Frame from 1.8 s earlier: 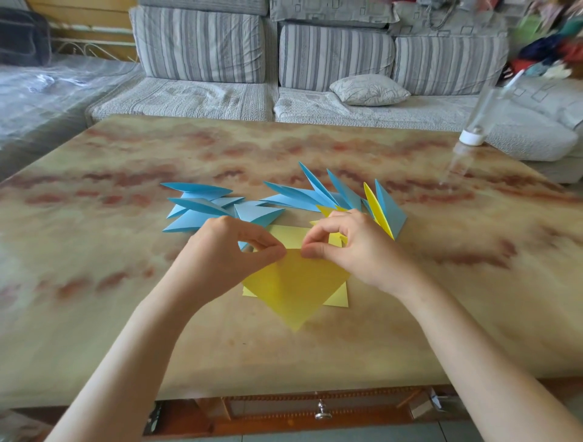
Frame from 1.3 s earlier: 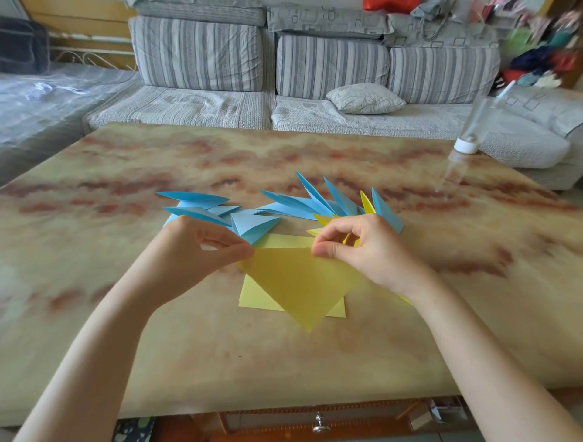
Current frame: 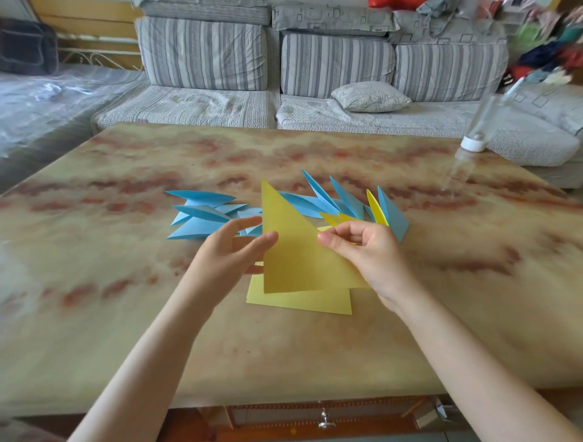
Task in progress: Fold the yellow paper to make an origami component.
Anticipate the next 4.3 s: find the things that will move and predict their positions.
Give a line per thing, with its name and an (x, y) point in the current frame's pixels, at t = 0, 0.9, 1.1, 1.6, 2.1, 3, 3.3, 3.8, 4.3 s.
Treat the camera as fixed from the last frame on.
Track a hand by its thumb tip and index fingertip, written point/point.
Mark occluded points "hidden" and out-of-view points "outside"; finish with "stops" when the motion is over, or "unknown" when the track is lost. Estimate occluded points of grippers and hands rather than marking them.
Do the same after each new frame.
yellow origami paper: (296, 255) (279, 257) (283, 246) (283, 260) (283, 266) (286, 264) (277, 248) (290, 246) (298, 251)
left hand: (276, 230)/(269, 221) (265, 253)/(274, 241) (266, 257)/(281, 247) (261, 217)/(282, 222) (268, 223)/(274, 209) (262, 214)/(272, 207) (246, 208)/(254, 199) (248, 212)/(256, 202) (254, 219)/(261, 211)
right hand: (316, 236)/(319, 239) (304, 269)/(302, 264) (307, 255)/(304, 248) (303, 254)/(304, 242) (301, 255)/(303, 244) (304, 252)/(304, 241) (307, 240)/(304, 232) (315, 229)/(313, 227) (309, 233)/(307, 231)

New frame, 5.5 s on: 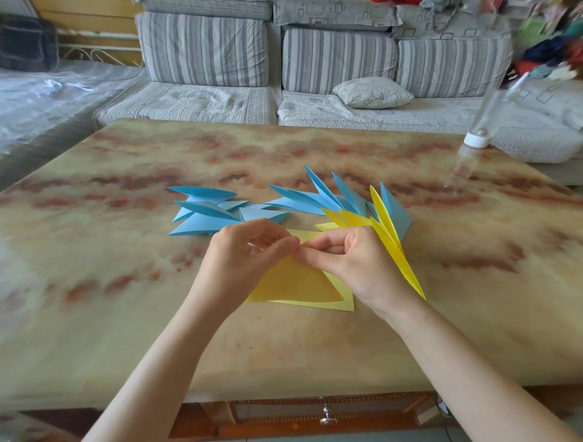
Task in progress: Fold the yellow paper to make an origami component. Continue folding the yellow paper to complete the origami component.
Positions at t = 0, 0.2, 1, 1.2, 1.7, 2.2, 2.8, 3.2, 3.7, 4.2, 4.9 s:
yellow origami paper: (294, 281) (293, 277) (283, 276) (278, 275) (270, 272) (231, 256) (197, 287) (174, 277) stops
yellow origami paper: (339, 304) (339, 304) (339, 304) (339, 304) (339, 304) (339, 304) (290, 268) (293, 268) (292, 275) (275, 273) (277, 257)
left hand: (297, 240)/(296, 245) (290, 232)/(289, 242) (277, 229)/(274, 235) (276, 229)/(273, 234) (268, 229)/(266, 234) (231, 217)/(230, 225) (208, 250)/(205, 252) (214, 247)/(220, 244) (257, 220)/(255, 227) (253, 244)/(246, 221) (249, 256)/(261, 245)
right hand: (293, 251)/(294, 249) (288, 248)/(293, 253) (293, 261)/(310, 286) (294, 261)/(315, 285) (293, 270)/(318, 289) (306, 251)/(333, 292) (292, 301)/(293, 256) (307, 289)/(303, 259) (305, 289)/(292, 252) (285, 318)/(271, 266) (312, 273)/(305, 263)

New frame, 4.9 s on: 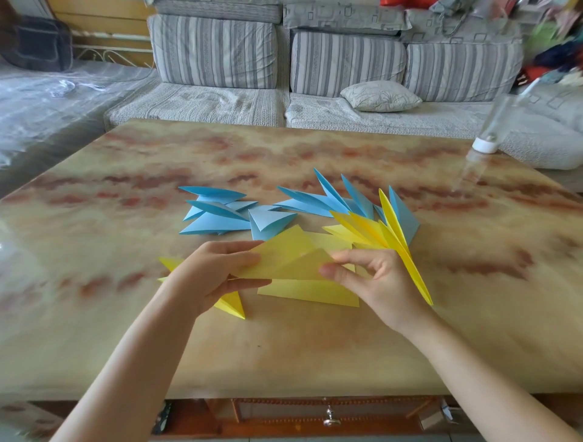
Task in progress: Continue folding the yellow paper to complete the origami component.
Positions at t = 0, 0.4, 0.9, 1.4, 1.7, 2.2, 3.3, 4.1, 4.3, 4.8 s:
yellow origami paper: (290, 258) (316, 256) (303, 274) (297, 280) (292, 277) (300, 234) (295, 230) (305, 231) (300, 258) (313, 291)
left hand: (259, 256)/(270, 246) (274, 253)/(292, 247) (301, 237)/(304, 241) (304, 245)/(302, 240) (300, 236)/(298, 233) (276, 213)/(276, 210) (265, 214)/(269, 212) (271, 218)/(273, 212) (291, 217)/(287, 194) (314, 253)/(307, 253)
right hand: (322, 274)/(315, 265) (328, 242)/(336, 236) (316, 253)/(334, 227) (305, 262)/(317, 232) (307, 253)/(322, 223) (306, 235)/(302, 238) (318, 234)/(310, 236) (324, 231)/(325, 232) (313, 248)/(318, 247) (306, 261)/(308, 260)

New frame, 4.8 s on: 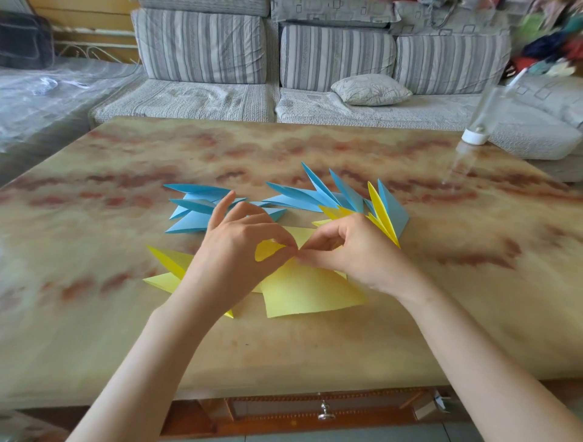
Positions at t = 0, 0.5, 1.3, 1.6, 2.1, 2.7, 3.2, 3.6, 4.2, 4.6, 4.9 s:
yellow origami paper: (301, 287) (293, 284) (283, 281) (283, 281) (290, 295) (310, 293) (319, 292) (322, 295) (319, 291) (315, 297) (316, 297)
left hand: (300, 248)/(294, 249) (287, 241)/(288, 244) (270, 242)/(270, 248) (266, 245)/(266, 251) (288, 251)/(287, 258) (279, 259)/(277, 258) (274, 259)/(273, 254) (277, 262)/(275, 255) (265, 229)/(270, 238) (286, 228)/(278, 237) (282, 236)/(280, 229)
right hand: (294, 257)/(296, 256) (303, 255)/(309, 258) (330, 253)/(340, 265) (326, 248)/(356, 267) (285, 262)/(287, 259) (302, 265)/(310, 263) (313, 264)/(316, 261) (317, 267)/(318, 263) (302, 247)/(297, 252) (294, 253)/(297, 254) (295, 255)/(298, 251)

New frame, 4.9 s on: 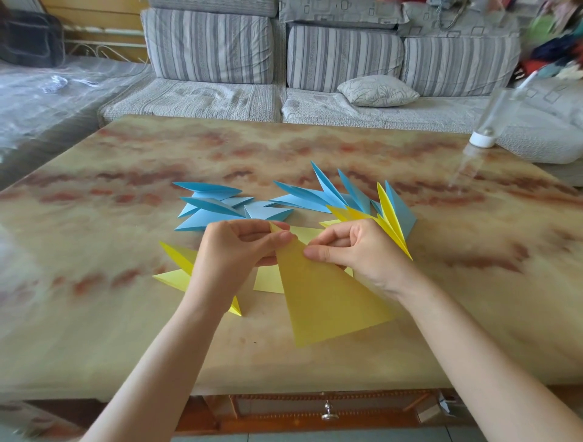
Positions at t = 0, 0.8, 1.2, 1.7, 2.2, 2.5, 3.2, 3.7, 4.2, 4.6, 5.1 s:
yellow origami paper: (323, 296) (323, 294) (320, 292) (317, 292) (315, 294) (322, 297) (315, 296) (276, 270) (269, 262) (263, 266) (297, 279)
left hand: (291, 235)/(289, 228) (294, 228)/(292, 210) (298, 225)/(292, 216) (294, 223)/(271, 189) (280, 218)/(266, 191) (253, 209)/(251, 189) (295, 223)/(295, 236) (248, 198)/(253, 207) (235, 194)/(239, 209) (232, 192)/(238, 206) (278, 198)/(284, 209)
right hand: (303, 255)/(306, 251) (301, 243)/(303, 240) (299, 238)/(301, 238) (297, 238)/(299, 237) (294, 241)/(297, 241) (301, 242)/(307, 242) (296, 235)/(296, 235) (309, 265)/(312, 266) (329, 281)/(329, 281) (343, 248)/(346, 261) (293, 245)/(297, 246)

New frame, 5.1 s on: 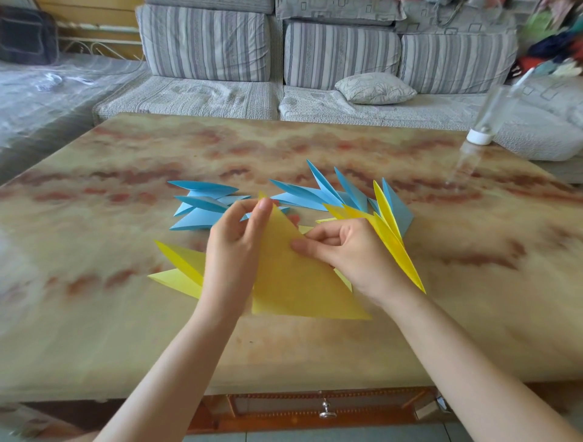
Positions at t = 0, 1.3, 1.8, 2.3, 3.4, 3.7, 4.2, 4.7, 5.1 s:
yellow origami paper: (293, 278) (313, 226) (315, 223) (314, 223) (324, 235) (314, 231) (316, 239) (313, 289) (318, 302)
left hand: (273, 196)/(280, 207) (290, 234)/(296, 217) (294, 228)/(287, 200) (291, 230)/(285, 198) (297, 236)/(290, 200) (289, 232)/(283, 199) (297, 230)/(278, 192) (312, 233)/(306, 215) (322, 266)/(315, 264)
right hand: (289, 243)/(293, 245) (327, 230)/(324, 231) (327, 233)/(323, 227) (330, 224)/(318, 226) (338, 229)/(323, 230) (340, 229)/(326, 232) (333, 235)/(334, 237) (314, 264)/(319, 269) (306, 275)/(309, 279)

